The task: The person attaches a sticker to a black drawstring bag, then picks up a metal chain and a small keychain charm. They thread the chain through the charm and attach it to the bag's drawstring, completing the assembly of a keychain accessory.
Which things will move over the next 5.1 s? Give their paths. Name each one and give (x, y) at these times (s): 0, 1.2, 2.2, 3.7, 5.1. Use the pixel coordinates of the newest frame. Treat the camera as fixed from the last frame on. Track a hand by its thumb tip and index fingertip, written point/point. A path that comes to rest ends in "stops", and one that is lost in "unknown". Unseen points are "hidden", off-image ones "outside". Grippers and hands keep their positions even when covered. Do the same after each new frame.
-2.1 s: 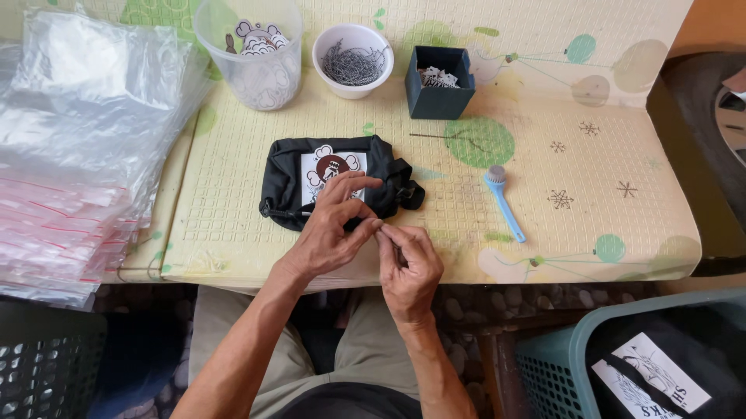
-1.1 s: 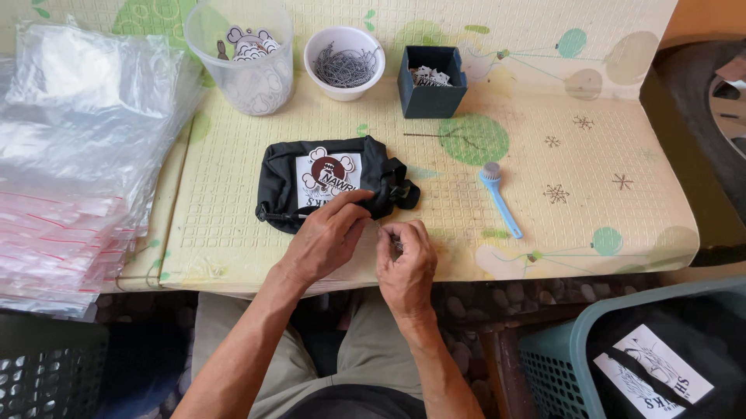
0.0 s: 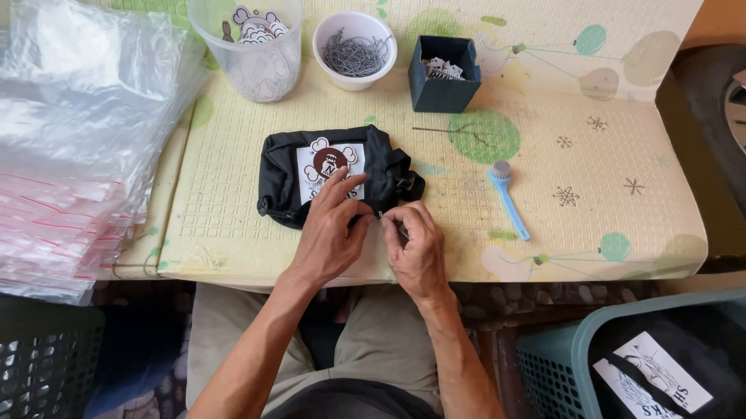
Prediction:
right hand: (387, 217)/(386, 220) (389, 217)/(390, 220) (379, 214)/(378, 212) (381, 212)/(376, 206) (373, 210)/(370, 207)

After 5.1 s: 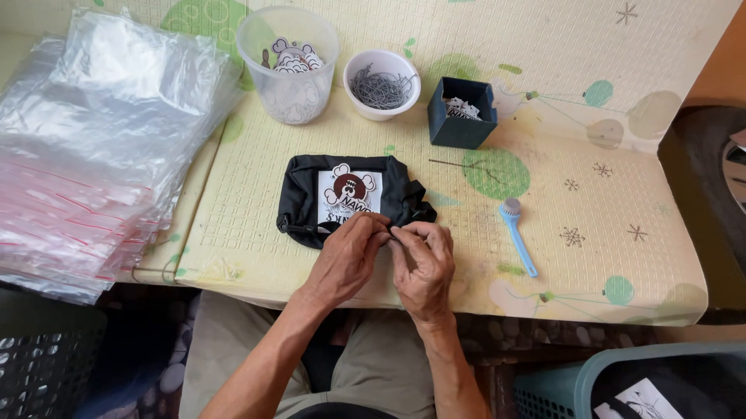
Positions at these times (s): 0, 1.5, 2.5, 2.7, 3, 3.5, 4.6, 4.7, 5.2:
skull and crossbones charm: (350, 187) (356, 172) (380, 220) (375, 227) (374, 227) (375, 228) (382, 235) stops
metal ball chain: (389, 230) (395, 236) (400, 234) (398, 234) (398, 234) (397, 234) (396, 235) (397, 235) (410, 240)
left hand: (389, 233)/(383, 238) (332, 187)/(349, 181) (391, 235)/(396, 240) (387, 244)/(390, 255) (390, 244)/(386, 257) (392, 249)/(391, 255) (392, 239)/(386, 230) stops
right hand: (392, 236)/(390, 233) (399, 234)/(397, 238) (403, 235)/(403, 238) (403, 235)/(401, 239) (401, 234)/(401, 238) (400, 235)/(399, 238) (401, 235)/(400, 238) (400, 236)/(399, 237) (419, 244)/(426, 230)

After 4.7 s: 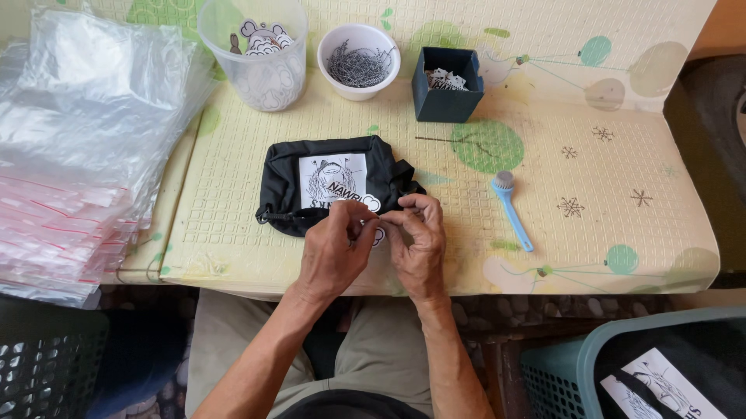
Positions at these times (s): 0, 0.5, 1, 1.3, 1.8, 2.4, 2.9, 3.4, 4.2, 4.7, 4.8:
metal ball chain: (379, 218) (395, 222) (396, 227) (388, 223) (381, 219) (381, 224) (384, 222) (388, 226) (390, 232) (385, 225) (384, 221)
left hand: (372, 221)/(366, 214) (372, 221)/(369, 218) (365, 224)/(365, 223) (365, 224)/(365, 221) (360, 218)/(360, 217) (372, 223)/(358, 206) (369, 227)/(367, 208) (366, 217)/(378, 215) (364, 218)/(366, 208) stops
right hand: (381, 218)/(381, 219) (405, 225)/(411, 211) (413, 226)/(413, 233) (401, 231)/(393, 221) (382, 221)/(381, 215) (381, 222)/(376, 222) (390, 219)/(388, 222) (392, 226)/(386, 222) (389, 234)/(387, 221) (386, 228)/(385, 224) (387, 227)/(386, 218)

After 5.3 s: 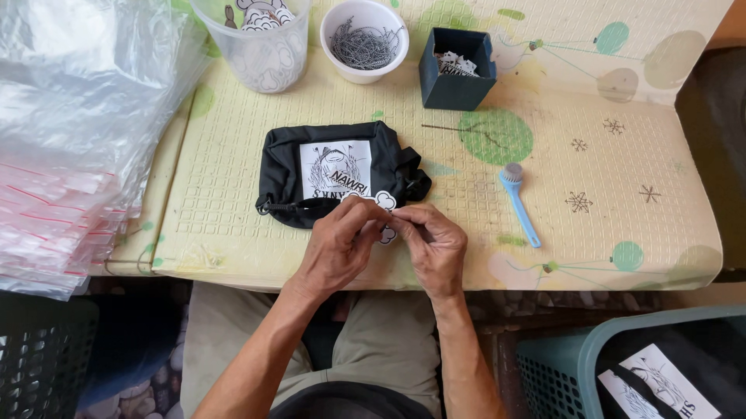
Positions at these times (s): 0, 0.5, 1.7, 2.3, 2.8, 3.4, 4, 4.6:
metal ball chain: (390, 213) (384, 219) (385, 219) (385, 216) (388, 224) (386, 224) (405, 217) (421, 217)
left hand: (384, 219)/(388, 223) (375, 212)/(386, 209) (383, 230)/(378, 207) (377, 220)/(368, 198) (377, 222)/(368, 203) (382, 227)/(373, 209) (397, 238)/(388, 194) (397, 239)/(393, 201)
right hand: (390, 217)/(392, 214) (388, 220)/(384, 220) (394, 220)/(390, 221) (391, 221)/(385, 215) (393, 222)/(399, 206) (386, 228)/(389, 216) (420, 215)/(416, 212) (448, 215)/(442, 216)

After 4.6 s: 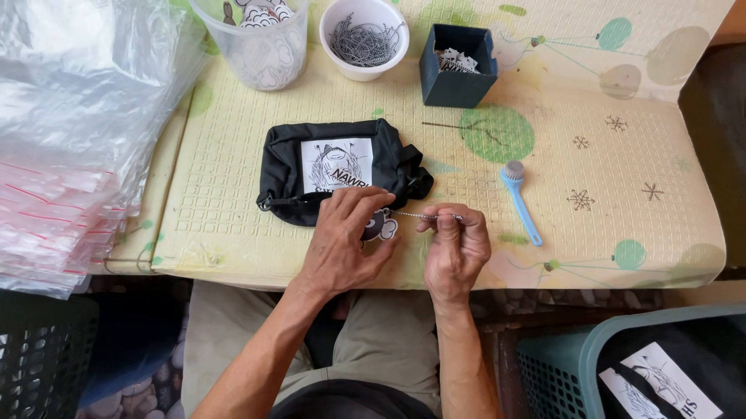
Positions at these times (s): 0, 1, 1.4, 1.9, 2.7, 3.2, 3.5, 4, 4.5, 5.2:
black pouch with white printed patch: (338, 170) (349, 163) (350, 162) (350, 164) (350, 163) (353, 164) (353, 163) (353, 164) (355, 163) (347, 159)
skull and crossbones charm: (374, 225) (381, 210) (380, 210) (381, 209) (382, 213) (385, 215) (385, 213) (381, 205) (385, 207) (368, 203)
metal ball chain: (422, 215) (415, 214) (404, 217) (393, 218) (401, 226) (396, 235) hidden hidden hidden hidden
left hand: (397, 237)/(393, 199) (392, 236)/(395, 204) (390, 239)/(395, 206) (392, 236)/(393, 202) (394, 240)/(393, 207) (396, 245)/(396, 207) (396, 244)/(397, 205) (395, 221)/(403, 220) (400, 228)/(405, 224) (402, 226)/(391, 222)
right hand: (449, 213)/(443, 214) (451, 204)/(448, 202) (397, 219)/(403, 213) (396, 219)/(405, 218) (417, 221)/(424, 228) (401, 241)/(407, 254) (425, 224)/(428, 231) (411, 232)/(416, 251) (411, 234)/(401, 256) (396, 228)/(386, 249)

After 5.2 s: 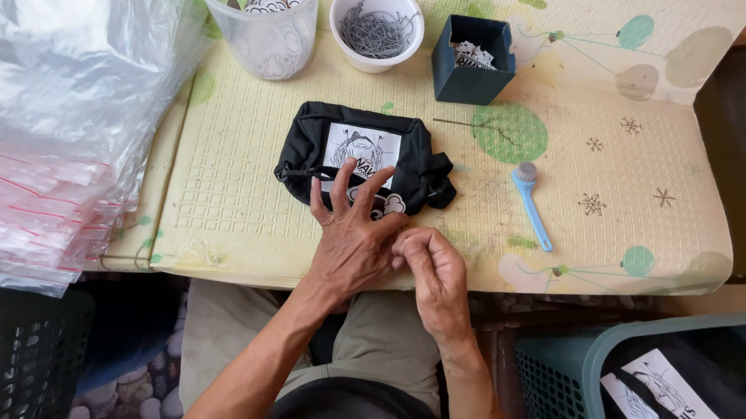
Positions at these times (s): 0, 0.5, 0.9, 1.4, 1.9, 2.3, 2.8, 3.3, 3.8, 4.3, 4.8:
skull and crossbones charm: (380, 206) (380, 223) (383, 222) (365, 214) (370, 204) (373, 185) (376, 181) (383, 189) (388, 181) stops
metal ball chain: hidden (409, 216) (413, 221) (409, 217) (404, 212) (400, 209) (400, 211) (396, 241) (382, 227) (383, 194) (373, 169)
left hand: (415, 231)/(403, 226) (396, 219)/(394, 198) (394, 223)/(390, 195) (386, 228)/(366, 168) (394, 233)/(353, 158) (367, 204)/(348, 162) (370, 207)/(365, 195) (371, 208)/(354, 180) (379, 220)/(378, 207) (371, 207)/(377, 200) (378, 220)/(378, 191)
right hand: (411, 235)/(398, 256) (420, 210)/(412, 198) (423, 226)/(413, 206) (400, 213)/(395, 208) (401, 222)/(393, 208) (377, 209)/(395, 201) (374, 213)/(402, 197) (402, 188)/(405, 177) (406, 167)/(412, 172) (391, 197)/(410, 171) (389, 195)/(401, 169)

